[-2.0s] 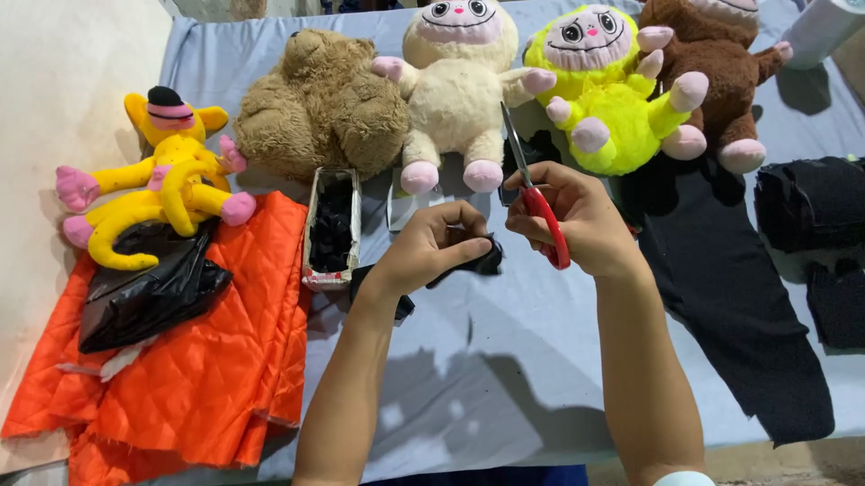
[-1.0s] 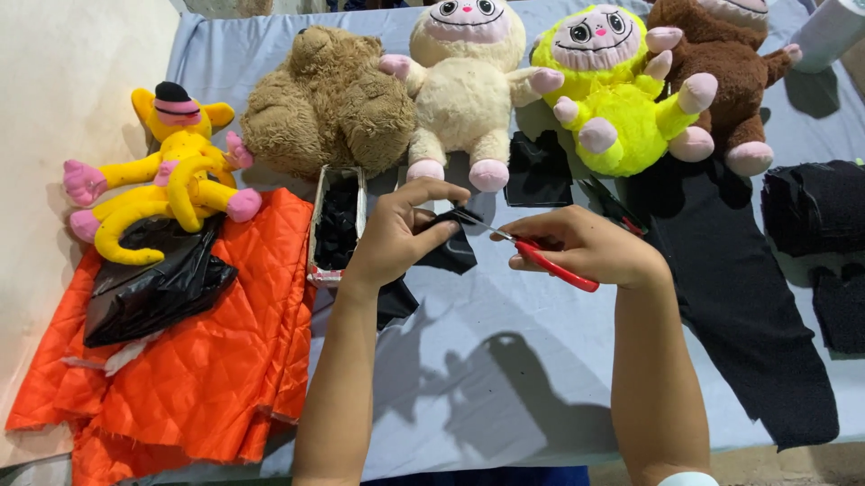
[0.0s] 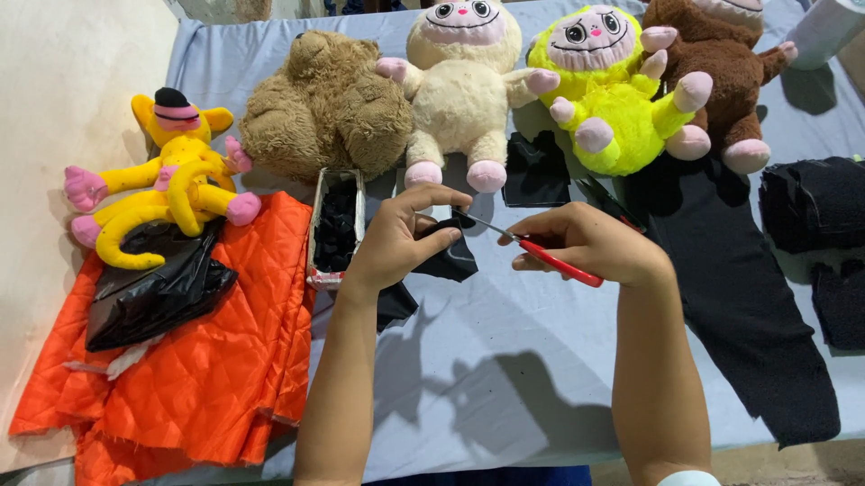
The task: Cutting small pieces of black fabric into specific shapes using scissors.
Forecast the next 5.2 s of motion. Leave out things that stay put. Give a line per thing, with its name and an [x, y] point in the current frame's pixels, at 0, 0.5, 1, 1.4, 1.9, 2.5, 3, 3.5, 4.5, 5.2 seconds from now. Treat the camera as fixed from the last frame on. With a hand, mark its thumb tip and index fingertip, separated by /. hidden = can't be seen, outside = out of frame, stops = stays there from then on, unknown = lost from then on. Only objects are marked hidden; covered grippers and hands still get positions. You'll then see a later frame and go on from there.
red-handled scissors: [532, 248] [564, 234] [561, 234] [553, 239] [538, 198] [532, 201] [545, 186] [537, 211] [508, 240] [532, 223]
small black fabric piece: [450, 252] [443, 265] [443, 265] [443, 265] [488, 235] [502, 236] [505, 211] [495, 226] [475, 247] [499, 236]
left hand: [457, 233]/[468, 200] [412, 195]/[420, 188] [330, 189]/[333, 186] [418, 217]/[405, 216] [482, 239]/[478, 235] [481, 215]/[458, 193] [498, 218]/[473, 162] [475, 207]/[483, 191] [475, 232]/[466, 208] [500, 228]/[508, 215]
right hand: [519, 273]/[506, 244] [555, 258]/[542, 226] [549, 256]/[537, 226] [541, 259]/[529, 228] [519, 221]/[516, 183] [503, 219]/[507, 191] [516, 195]/[526, 167] [511, 222]/[520, 195] [486, 245]/[498, 223] [508, 229]/[519, 206]

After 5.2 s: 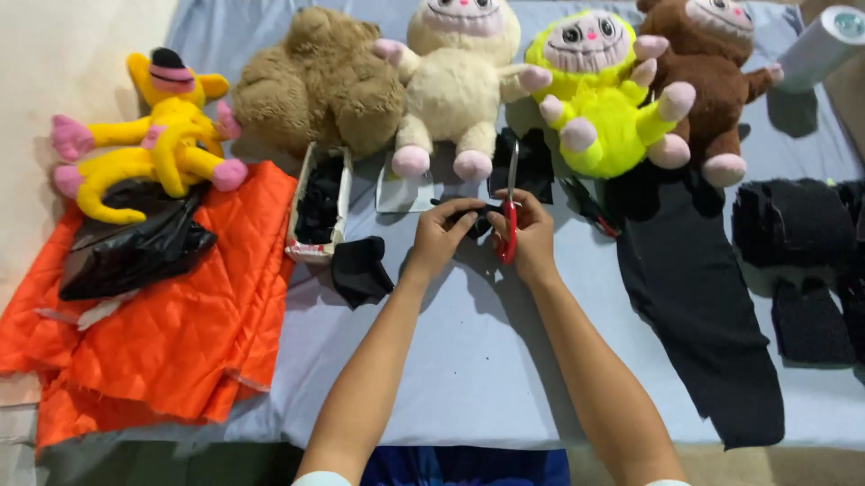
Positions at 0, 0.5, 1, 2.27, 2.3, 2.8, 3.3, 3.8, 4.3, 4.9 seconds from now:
red-handled scissors: [510, 211] [515, 212] [514, 215] [486, 246] stops
small black fabric piece: [476, 220] [475, 210] [446, 195] stops
left hand: [477, 213]/[486, 200] [474, 213]/[474, 189] [449, 198]/[445, 177] [458, 214]/[443, 163] [458, 214]/[444, 163] [451, 210]/[435, 162] [462, 215]/[447, 163] [458, 213]/[439, 161] [455, 214]/[435, 165] [460, 220]/[441, 169]
right hand: [486, 215]/[498, 194] [492, 218]/[500, 196] [512, 206]/[490, 209] [468, 249]/[460, 244] [468, 249]/[459, 244] [471, 244]/[461, 244] [472, 246]/[461, 246] [469, 248]/[462, 247] [470, 247]/[463, 245] [474, 239]/[467, 250]

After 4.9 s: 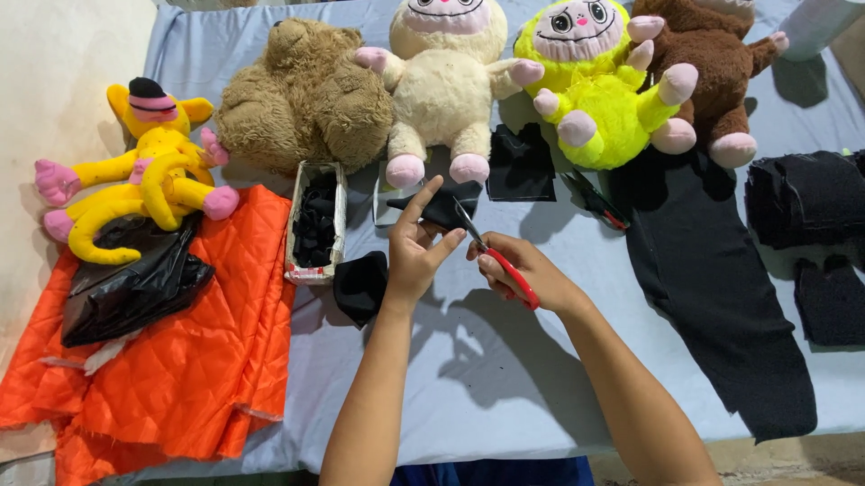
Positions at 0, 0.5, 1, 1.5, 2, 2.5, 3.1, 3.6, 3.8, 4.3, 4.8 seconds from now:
red-handled scissors: [493, 257] [494, 255] [496, 253] [498, 250] [496, 248] [494, 249] [495, 247] [511, 252] [509, 255] stops
small black fabric piece: [443, 207] [447, 205] [448, 204] [447, 201] [447, 199] [446, 198] [448, 198] [466, 225] [459, 227] [460, 239] [463, 241]
left hand: [462, 234]/[437, 183] [478, 241]/[448, 181] [477, 239]/[446, 180] [477, 234]/[437, 177] [476, 232]/[431, 181] [475, 230]/[425, 181] [476, 229]/[427, 184] [468, 226]/[461, 183] [461, 221]/[458, 205] [456, 219]/[458, 221] [459, 220]/[463, 221]
right hand: [479, 255]/[473, 266] [478, 257]/[472, 263] [477, 255]/[472, 259] [477, 249]/[474, 255] [474, 245]/[469, 248] [471, 243]/[466, 244] [474, 241]/[469, 243] [496, 256]/[497, 238] [491, 261]/[487, 254] [486, 260]/[475, 261] [488, 258]/[476, 260]

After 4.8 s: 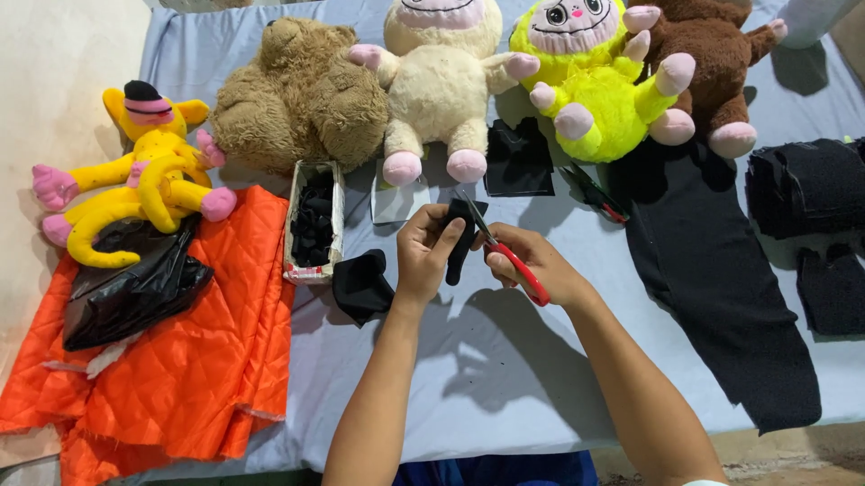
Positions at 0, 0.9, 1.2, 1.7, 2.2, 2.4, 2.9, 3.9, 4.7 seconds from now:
red-handled scissors: [501, 251] [500, 254] [503, 253] [504, 252] [528, 217] [530, 210] [524, 215] [507, 249] [487, 264]
small black fabric piece: [461, 238] [460, 240] [458, 241] [454, 241] [479, 303] [479, 303] [479, 303] [489, 273] [478, 248]
tiny black fabric scrap: hidden hidden [482, 216] [480, 223] [453, 232] [445, 235] hidden hidden hidden
left hand: [457, 216]/[460, 217] [457, 217]/[459, 218] [456, 216]/[457, 217] [451, 216]/[454, 216] [463, 231]/[461, 223] [454, 240]/[448, 225] [362, 199]/[364, 197] [491, 254]/[493, 253] [471, 223]/[457, 231]
right hand: [486, 253]/[474, 256] [478, 256]/[472, 254] [481, 256]/[473, 254] [481, 255]/[477, 257] [508, 213]/[508, 207] [515, 202]/[513, 197] [508, 207]/[509, 196] [496, 241]/[498, 218] [485, 238]/[495, 235]

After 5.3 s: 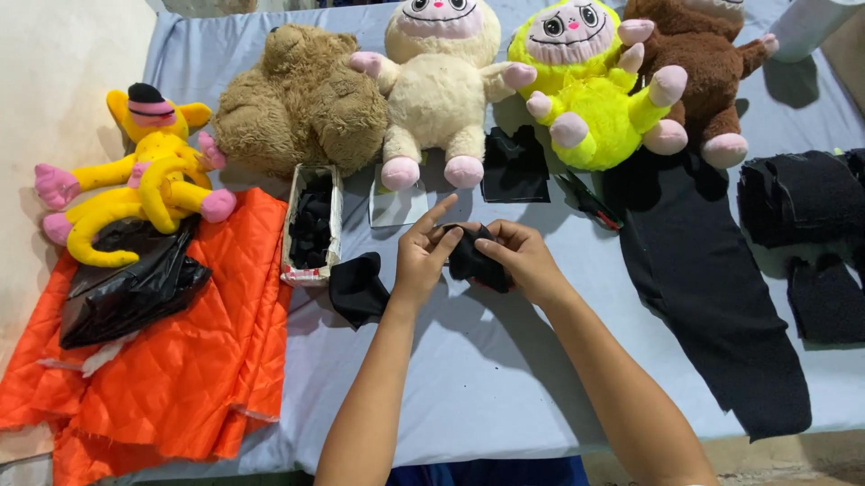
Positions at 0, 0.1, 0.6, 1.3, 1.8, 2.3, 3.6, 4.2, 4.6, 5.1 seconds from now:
red-handled scissors: [479, 267] [479, 267] [479, 267] [479, 267] [479, 267] [469, 260] [562, 246] [562, 246] [562, 246] [537, 253]
small black fabric piece: [474, 257] [478, 255] [518, 194] [514, 165] stops
curved black fabric piece: [357, 289] [357, 289] [357, 289] [357, 289] [340, 283] [415, 254] [460, 262] [450, 261] [431, 286] [466, 308]
left hand: [460, 230]/[454, 196] [459, 226]/[455, 197] [453, 225]/[451, 205] [452, 224]/[458, 217] [388, 256]/[390, 216] [391, 219]/[390, 206] [452, 240]/[454, 217] [456, 244]/[453, 210] [425, 252]/[440, 233] [464, 275]/[465, 246]
right hand: [475, 240]/[476, 243] [473, 239]/[476, 239] [518, 184]/[519, 183] [511, 187]/[517, 167] [505, 207]/[506, 200] [467, 292]/[466, 248] [505, 221]/[505, 223] [500, 215]/[497, 208] [480, 295]/[472, 288] [537, 259]/[535, 244]

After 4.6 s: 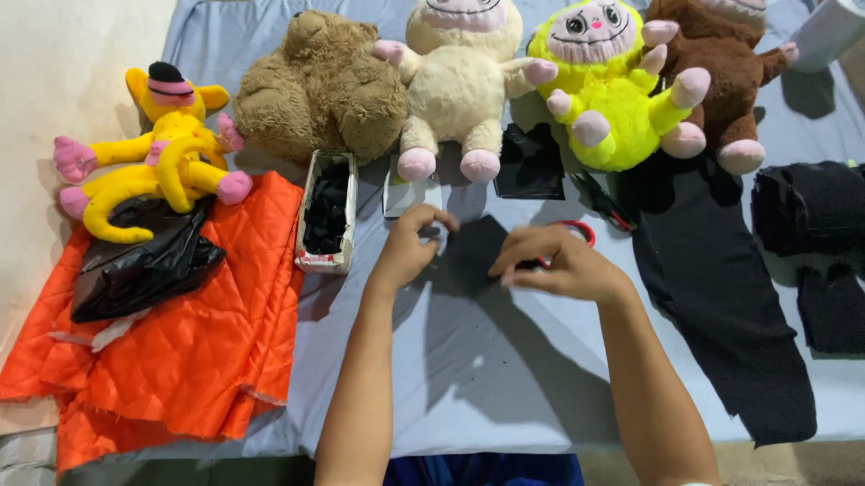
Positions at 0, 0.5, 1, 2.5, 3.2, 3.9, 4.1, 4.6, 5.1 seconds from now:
red-handled scissors: [573, 235] [555, 245] [617, 254] stops
curved black fabric piece: [474, 255] [497, 286] [501, 298] stops
white pattern template: [411, 196] [411, 196] [420, 194] [488, 255] [487, 263] [496, 265] [495, 269] stops
yellow tailor's chalk: [400, 176] [400, 176] [400, 176] [491, 240] [502, 256] [533, 213] stops
left hand: [441, 242]/[457, 223] [478, 266]/[480, 237] [408, 205]/[398, 192] [472, 267]/[459, 252] [478, 282]/[469, 293] [496, 287]/[483, 267] [498, 291]/[475, 274] [471, 278]/[465, 254] [473, 274]/[463, 237]
right hand: [497, 284]/[489, 277] [551, 255]/[550, 240] [543, 219]/[547, 207] [536, 211]/[537, 207] [507, 264]/[494, 250] [530, 220]/[535, 217] [526, 221]/[532, 218] stops

